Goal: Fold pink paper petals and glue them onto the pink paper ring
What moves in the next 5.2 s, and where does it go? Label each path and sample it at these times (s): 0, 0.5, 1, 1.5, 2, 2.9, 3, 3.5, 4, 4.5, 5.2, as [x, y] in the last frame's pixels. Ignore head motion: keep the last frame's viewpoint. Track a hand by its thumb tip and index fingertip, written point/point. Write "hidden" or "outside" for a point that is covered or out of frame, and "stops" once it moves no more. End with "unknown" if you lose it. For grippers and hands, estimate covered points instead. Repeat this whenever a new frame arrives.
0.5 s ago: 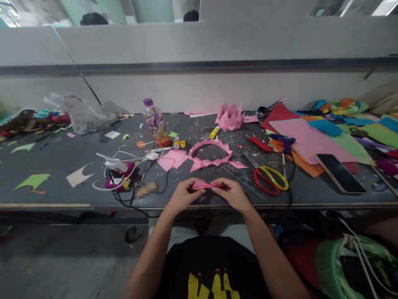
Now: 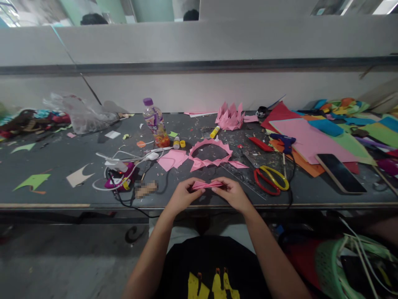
yellow glue stick: [215, 132] [215, 132] [215, 132] [215, 132] [215, 132] [211, 133] [215, 124] [245, 162] [242, 178] stops
folded pink paper petal: [215, 184] [214, 186] [213, 186] [215, 184] [214, 183] [209, 179] [208, 180] [206, 181] [208, 182] [212, 185] [215, 183]
folded pink paper petal: [200, 185] [200, 187] [200, 187] [198, 185] [197, 174] [192, 174] stops
left hand: [204, 190]/[205, 184] [206, 191]/[207, 185] [207, 192]/[208, 186] [204, 187]/[204, 178] [205, 187]/[206, 182] [207, 185]/[210, 174] [207, 185]/[210, 175] [206, 181]/[208, 179] [202, 190]/[217, 183] [209, 186]/[216, 181] [212, 184]/[213, 186]
right hand: [212, 189]/[209, 184] [211, 189]/[208, 186] [210, 189]/[207, 189] [212, 187]/[210, 185] [212, 185]/[208, 177] [215, 132]/[210, 132] [215, 126]/[212, 124] [251, 157]/[247, 162] [247, 172]/[240, 175] [249, 176]/[248, 177] [246, 176]/[246, 174]

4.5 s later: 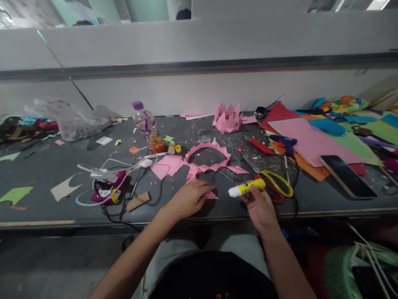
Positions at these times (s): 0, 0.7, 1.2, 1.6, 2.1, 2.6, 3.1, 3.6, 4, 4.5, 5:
yellow glue stick: [247, 188] [246, 186] [241, 180] [221, 176] [232, 173] [227, 175] [224, 175] [220, 174] [218, 173] [235, 168] [233, 169]
folded pink paper petal: [210, 194] [214, 191] [214, 189] [213, 189] [215, 191] [215, 188] stops
left hand: [208, 196]/[215, 189] [211, 193]/[212, 194] [213, 195]/[213, 194] [217, 208]/[216, 193] [211, 192]/[214, 187] [212, 186]/[211, 186] [211, 184]/[212, 187] [214, 188]/[214, 189] stops
right hand: [251, 185]/[249, 185] [247, 184]/[246, 181] [240, 179]/[241, 175] [218, 181]/[216, 178] [230, 175]/[230, 170] [223, 178]/[226, 173] [218, 179]/[225, 172] [212, 180]/[219, 173] [211, 178]/[214, 171] [225, 169]/[234, 163] [225, 170]/[233, 166]

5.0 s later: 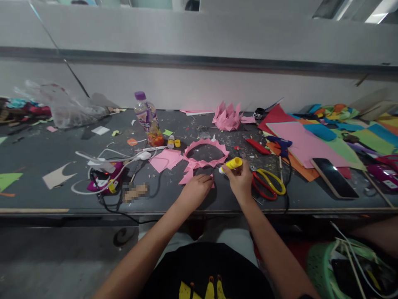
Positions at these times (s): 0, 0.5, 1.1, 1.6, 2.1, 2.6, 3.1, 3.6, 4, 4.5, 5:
yellow glue stick: [231, 165] [232, 166] [223, 169] [215, 173] [212, 172] [236, 164] [236, 163] [233, 171] stops
folded pink paper petal: [211, 182] [212, 184] [210, 183] [208, 186] [208, 186] [209, 185] [207, 189] stops
folded pink paper petal: [187, 178] [187, 178] [187, 178] [187, 178] [187, 178] [187, 178] [188, 177] [194, 184] [202, 193] [213, 200] [222, 193]
left hand: [212, 185]/[214, 184] [211, 188]/[213, 184] [207, 194]/[212, 187] [208, 199]/[211, 188] [209, 200]/[210, 189] [209, 199]/[211, 188] [191, 179]/[189, 176] [189, 186]/[194, 185] [195, 191]/[199, 198] [207, 197]/[212, 204] [217, 200]/[216, 191]
right hand: [224, 166]/[231, 163] [225, 166]/[232, 162] [216, 173]/[221, 167] [210, 179]/[212, 171] [207, 178]/[209, 171] [230, 165]/[235, 158] [235, 167]/[233, 159] [236, 174]/[226, 171] [238, 177]/[224, 172] [216, 195]/[214, 184] [224, 196]/[228, 183]

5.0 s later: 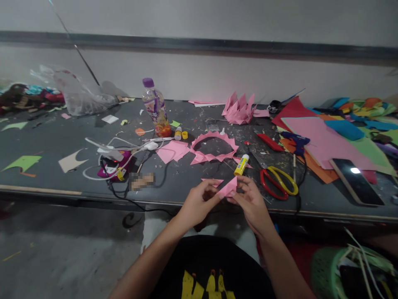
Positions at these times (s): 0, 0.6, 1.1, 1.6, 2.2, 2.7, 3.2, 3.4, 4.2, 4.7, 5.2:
left hand: [223, 195]/[222, 185] [213, 188]/[216, 187] [212, 190]/[215, 190] [211, 190]/[214, 190] [211, 190]/[214, 190] [211, 192]/[216, 187] [212, 192]/[215, 186] [210, 194]/[215, 186] [218, 204]/[218, 185] [217, 200]/[218, 185] [214, 204]/[218, 191]
right hand: [231, 191]/[236, 179] [233, 180]/[232, 176] [227, 181]/[223, 179] [225, 183]/[222, 181] [225, 184]/[220, 181] [224, 183]/[218, 183] [224, 184]/[218, 182] [224, 184]/[218, 183] [224, 195]/[218, 184] [222, 196]/[216, 183] [247, 165]/[236, 162]

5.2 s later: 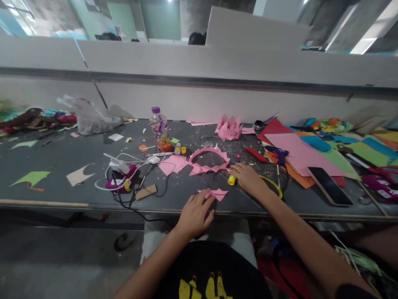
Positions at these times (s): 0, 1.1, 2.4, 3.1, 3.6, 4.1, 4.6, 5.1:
yellow glue stick: [233, 178] [220, 185] [237, 170] [242, 170] [242, 169] [244, 174] [237, 175] [242, 181]
folded pink paper petal: [207, 194] [205, 195] [207, 194] [214, 193] [215, 193] [212, 195] [213, 188] [210, 181]
folded pink paper petal: [220, 195] [214, 195] [220, 192] [222, 194] [223, 194] [223, 194] [220, 186] [213, 190]
left hand: [212, 211]/[215, 198] [222, 218]/[218, 198] [224, 218]/[216, 198] [215, 199]/[215, 195] [218, 204]/[218, 195] [207, 196]/[212, 185] [211, 197]/[211, 194] [204, 187]/[215, 184]
right hand: [239, 175]/[229, 172] [215, 190]/[217, 187] [233, 174]/[235, 167] [241, 171]/[242, 167] [240, 171]/[241, 167] [236, 176]/[240, 170] [230, 177]/[231, 173] [236, 182]/[237, 179]

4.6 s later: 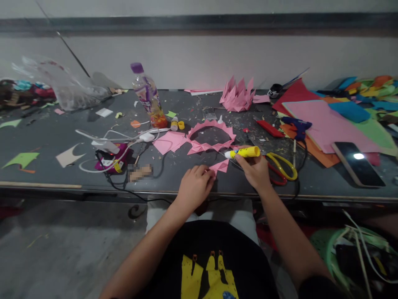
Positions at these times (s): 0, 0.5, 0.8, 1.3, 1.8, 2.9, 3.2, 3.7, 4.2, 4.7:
yellow glue stick: [243, 153] [249, 160] [253, 162] [233, 164] [233, 164] [247, 158] [248, 157] [233, 166] [215, 167] [231, 161]
folded pink paper petal: [214, 169] [211, 160] [212, 168] [213, 175] [211, 177] [217, 170] [213, 173] [209, 179] [206, 181] [213, 179]
folded pink paper petal: [223, 166] [213, 170] [218, 174] [220, 171] [218, 171] [224, 170] [222, 171] [218, 169] [209, 173] [217, 166]
left hand: [212, 178]/[212, 174] [203, 167]/[216, 164] [214, 172]/[217, 171] [212, 170]/[217, 170] [210, 170]/[218, 170] [220, 186]/[219, 178] [208, 174]/[216, 157] [207, 178]/[210, 178] [201, 178]/[212, 175] [202, 179]/[214, 174]
right hand: [234, 156]/[236, 151] [242, 162]/[243, 157] [246, 164]/[247, 161] [225, 168]/[228, 169] [226, 167]/[228, 168] [242, 155]/[242, 157] [243, 155]/[242, 156] [225, 166]/[225, 166] [208, 173]/[213, 175] [227, 157]/[228, 160]

